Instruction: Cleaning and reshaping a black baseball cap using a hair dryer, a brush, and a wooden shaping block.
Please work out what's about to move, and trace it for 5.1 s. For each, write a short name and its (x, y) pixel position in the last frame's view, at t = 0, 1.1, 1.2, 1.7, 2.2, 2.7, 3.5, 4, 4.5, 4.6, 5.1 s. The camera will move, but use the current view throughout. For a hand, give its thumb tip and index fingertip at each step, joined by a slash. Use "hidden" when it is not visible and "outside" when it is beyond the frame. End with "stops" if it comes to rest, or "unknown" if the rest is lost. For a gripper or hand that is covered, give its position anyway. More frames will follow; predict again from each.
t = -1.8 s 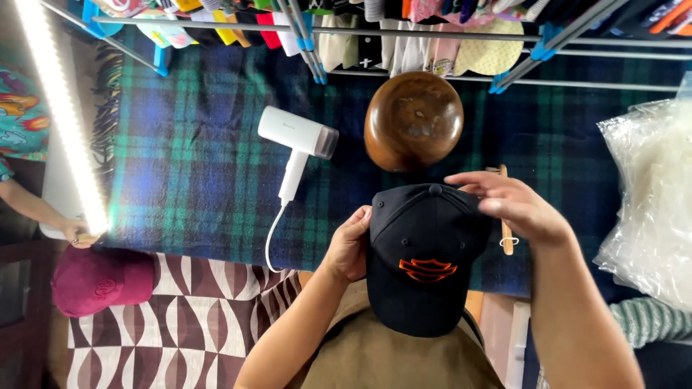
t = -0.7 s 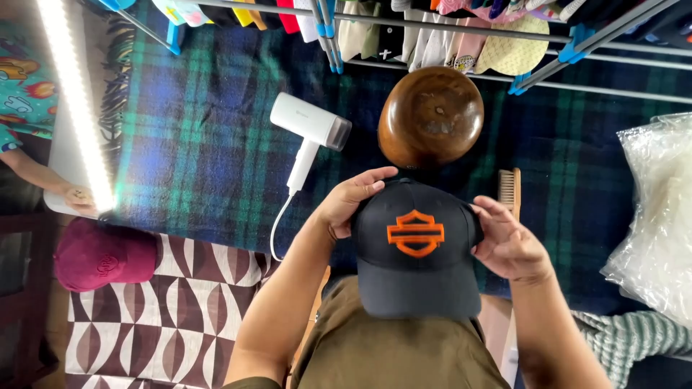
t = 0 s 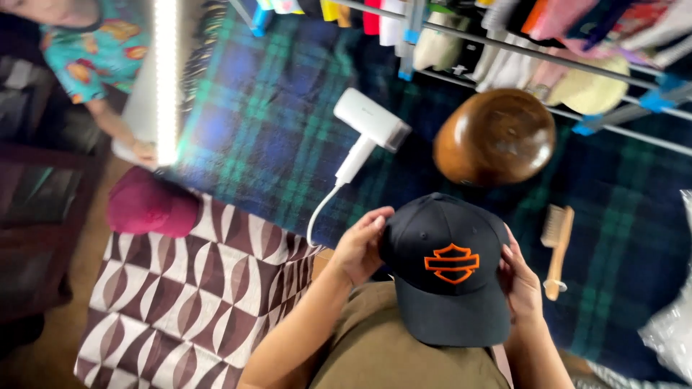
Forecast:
black baseball cap with orange logo: (448, 268) (111, 290) (101, 279) (70, 253) (108, 243) (73, 147) stops
left hand: (383, 223)/(393, 214) (130, 294)/(139, 292) (121, 286)/(132, 285) (120, 259)/(129, 257) (126, 221)/(121, 229) (181, 217)/(155, 216) (304, 144)/(298, 148) (475, 260)/(477, 257) outside outside outside
right hand: (506, 254)/(502, 232) (216, 209)/(213, 200) (201, 202)/(201, 199) (162, 206)/(162, 194) (190, 214)/(192, 196) (279, 198)/(269, 184) (443, 269)/(445, 263) (599, 350)/(592, 352) outside outside outside

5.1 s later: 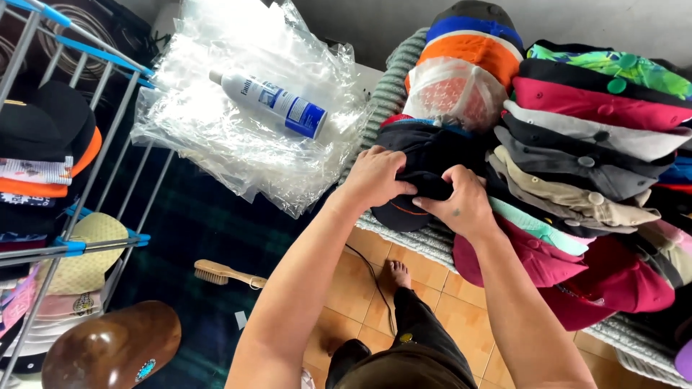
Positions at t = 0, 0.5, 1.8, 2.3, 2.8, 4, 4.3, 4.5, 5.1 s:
black baseball cap with orange logo: (416, 182) (347, 316) outside outside outside outside outside outside outside
round wooden shaping block: (114, 348) (114, 348) (148, 387) outside outside outside stops
left hand: (416, 193)/(397, 174) (326, 279)/(306, 292) outside outside outside outside outside outside outside
right hand: (421, 203)/(447, 186) (396, 259)/(382, 218) outside outside outside outside outside outside outside

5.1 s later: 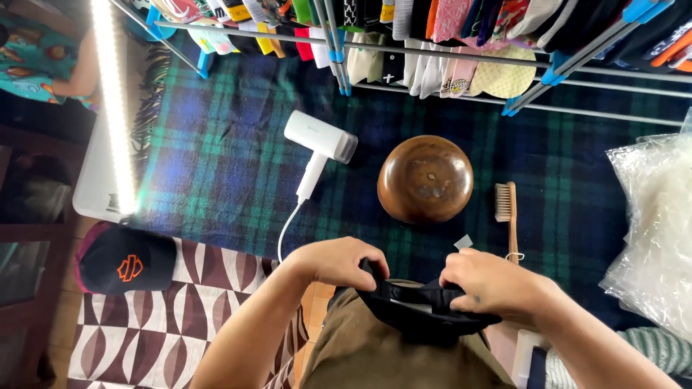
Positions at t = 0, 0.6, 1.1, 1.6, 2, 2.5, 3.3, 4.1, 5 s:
black baseball cap with orange logo: (422, 309) (424, 309) (421, 299) (427, 194) (425, 203) (423, 199) (421, 202) (423, 198) (419, 195)
left hand: (371, 285)/(381, 279) (366, 295)/(362, 288) (379, 280)/(374, 268) (404, 154)/(400, 127) (401, 148)/(407, 144) (369, 206)/(374, 200) (407, 147)/(415, 143) (409, 142)/(415, 140) (370, 187)/(373, 185)
right hand: (453, 307)/(452, 289) (463, 309)/(460, 300) (458, 276)/(463, 277) (480, 149)/(476, 137) (463, 158)/(446, 152) (475, 204)/(473, 190) (460, 158)/(449, 145) (466, 152)/(451, 144) (479, 182)/(471, 174)

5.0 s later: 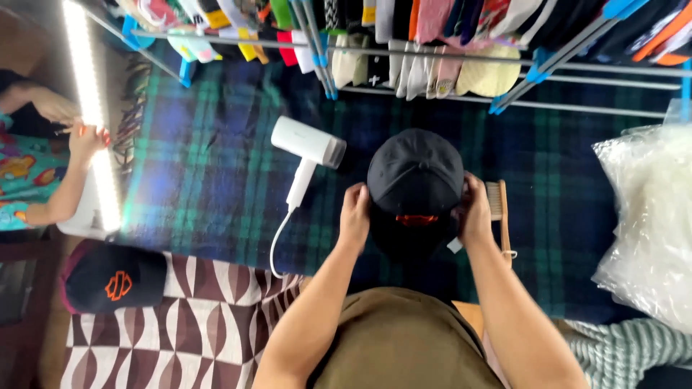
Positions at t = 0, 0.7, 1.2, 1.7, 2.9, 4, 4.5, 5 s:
black baseball cap with orange logo: (414, 194) (418, 199) (414, 202) (414, 198) (413, 205) (414, 216) stops
wooden-handled brush: (501, 219) (501, 219) (501, 219) hidden (421, 154) (485, 163) (496, 147) (479, 178)
left hand: (364, 188)/(367, 186) (366, 173)/(363, 157) (381, 153)/(388, 144) (392, 138)/(398, 142) (371, 226)/(375, 223) (368, 219)/(367, 209) (360, 201)/(354, 191) (368, 209)/(367, 196)
right hand: (474, 181)/(466, 173) (476, 186)/(481, 167) (456, 157)/(451, 144) (471, 148)/(465, 135) (452, 191)/(442, 177) (487, 186)/(478, 199) (484, 180)/(482, 181) (476, 210)/(468, 212)

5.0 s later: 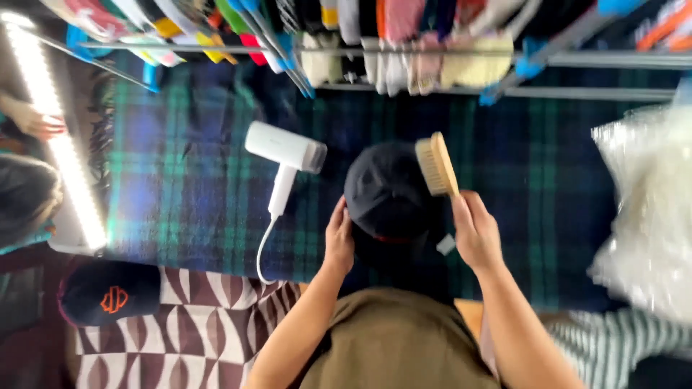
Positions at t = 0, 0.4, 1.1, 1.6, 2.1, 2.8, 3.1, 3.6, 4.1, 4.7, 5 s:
black baseball cap with orange logo: (391, 205) (389, 201) (391, 198) (405, 186) (388, 194) (390, 201) (395, 197) (394, 201) (386, 200) stops
wooden-handled brush: (444, 182) (444, 214) (454, 167) (366, 166) (334, 164) (331, 205) (387, 181) (422, 140) (329, 196) (332, 206) (331, 196)
left hand: (346, 209)/(344, 194) (343, 206)/(341, 191) (341, 208)/(340, 192) (381, 191)/(361, 158) (318, 150)/(326, 149) (334, 206)/(325, 187) (382, 197)/(379, 161) (416, 131)/(417, 122) (330, 203)/(323, 185) (338, 218)/(323, 193) (332, 199)/(318, 179)
right hand: (456, 200)/(449, 202) (453, 226)/(439, 237) (474, 191)/(467, 187) (383, 228)/(384, 201) (442, 181)/(444, 175) (428, 184)/(444, 160) (430, 183)/(447, 161) (438, 173)/(437, 158) (422, 164)/(427, 147) (418, 152)/(428, 136) (422, 153)/(433, 138)

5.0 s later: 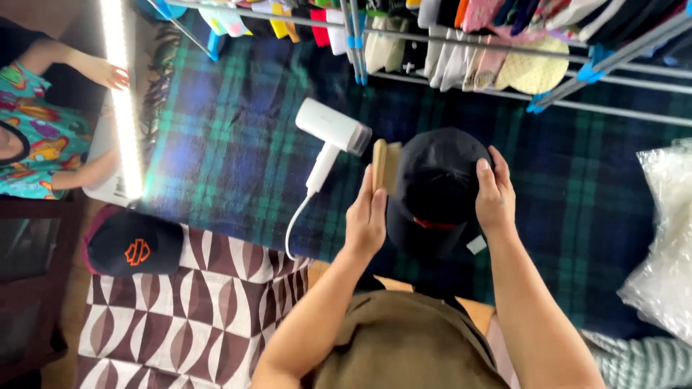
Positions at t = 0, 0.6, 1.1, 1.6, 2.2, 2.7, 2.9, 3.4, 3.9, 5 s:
black baseball cap with orange logo: (438, 191) (444, 193) (438, 168) (428, 202) (425, 212) (424, 203) (428, 200) (431, 194) (435, 191) (430, 185)
wooden-handled brush: (381, 180) (422, 139) (480, 187) (420, 170) (471, 145) (493, 204) (523, 217) (468, 209) (394, 251) (518, 243)
left hand: (380, 184)/(367, 163) (409, 152)/(402, 121) (473, 212)/(466, 178) (392, 217)/(383, 193) (381, 222)/(385, 227) (381, 212)/(385, 223) (381, 207)/(385, 218) (381, 206)/(386, 215) (371, 209)/(379, 217) (376, 215)/(380, 220)
right hand: (481, 154)/(490, 143) (488, 159)/(495, 148) (471, 216)/(461, 194) (443, 185)/(434, 156) (480, 154)/(475, 151) (509, 207)/(499, 216) (518, 228)/(525, 213) (471, 233)/(483, 233) (404, 263)/(419, 259) (507, 260)/(518, 275)

